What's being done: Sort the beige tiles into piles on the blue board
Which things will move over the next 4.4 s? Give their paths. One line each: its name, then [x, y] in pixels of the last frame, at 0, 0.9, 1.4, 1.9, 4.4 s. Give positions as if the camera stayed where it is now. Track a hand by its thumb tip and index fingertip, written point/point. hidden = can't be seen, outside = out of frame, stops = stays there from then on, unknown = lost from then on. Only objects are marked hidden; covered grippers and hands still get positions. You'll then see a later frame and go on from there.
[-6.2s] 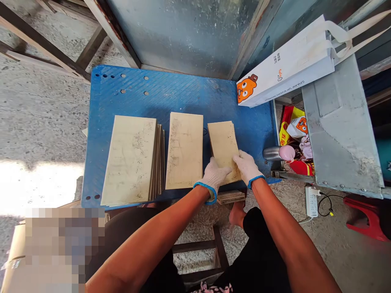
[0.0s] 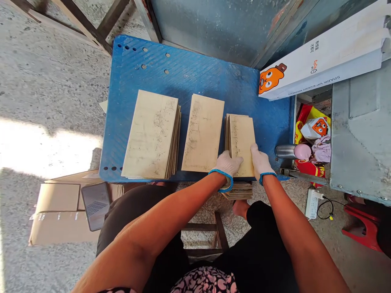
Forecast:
bunch of narrow beige tiles: [243, 145] [262, 153] [260, 204] [228, 219] [242, 198]
left hand: [242, 160]/[236, 157] [266, 158]/[260, 152] [237, 220]/[238, 214] [195, 264]/[209, 237] [238, 166]/[230, 157]
right hand: [252, 145]/[247, 151] [272, 156]/[262, 154] [260, 216]/[250, 193] [240, 234]/[237, 227] [244, 160]/[242, 160]

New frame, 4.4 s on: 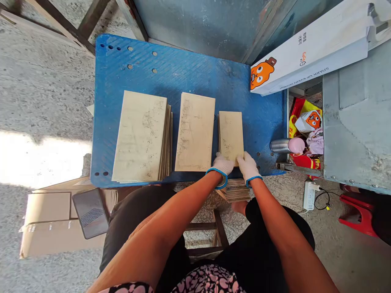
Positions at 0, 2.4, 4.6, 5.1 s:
bunch of narrow beige tiles: [232, 138] [244, 150] [234, 190] [233, 189]
left hand: [233, 164]/[225, 155] [251, 154]/[246, 142] [204, 249]/[208, 244] [205, 247]/[204, 243]

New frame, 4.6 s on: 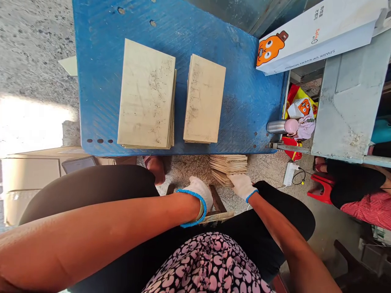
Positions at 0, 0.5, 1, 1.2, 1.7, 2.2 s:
left hand: [208, 209]/[211, 206] [207, 209]/[206, 206] [211, 193]/[214, 181] [224, 206]/[221, 188] [202, 191]/[198, 179] unknown
right hand: [233, 188]/[227, 180] [235, 181]/[230, 177] [242, 185]/[240, 178] [223, 194]/[220, 183] [216, 190]/[214, 187] [214, 194]/[213, 189]

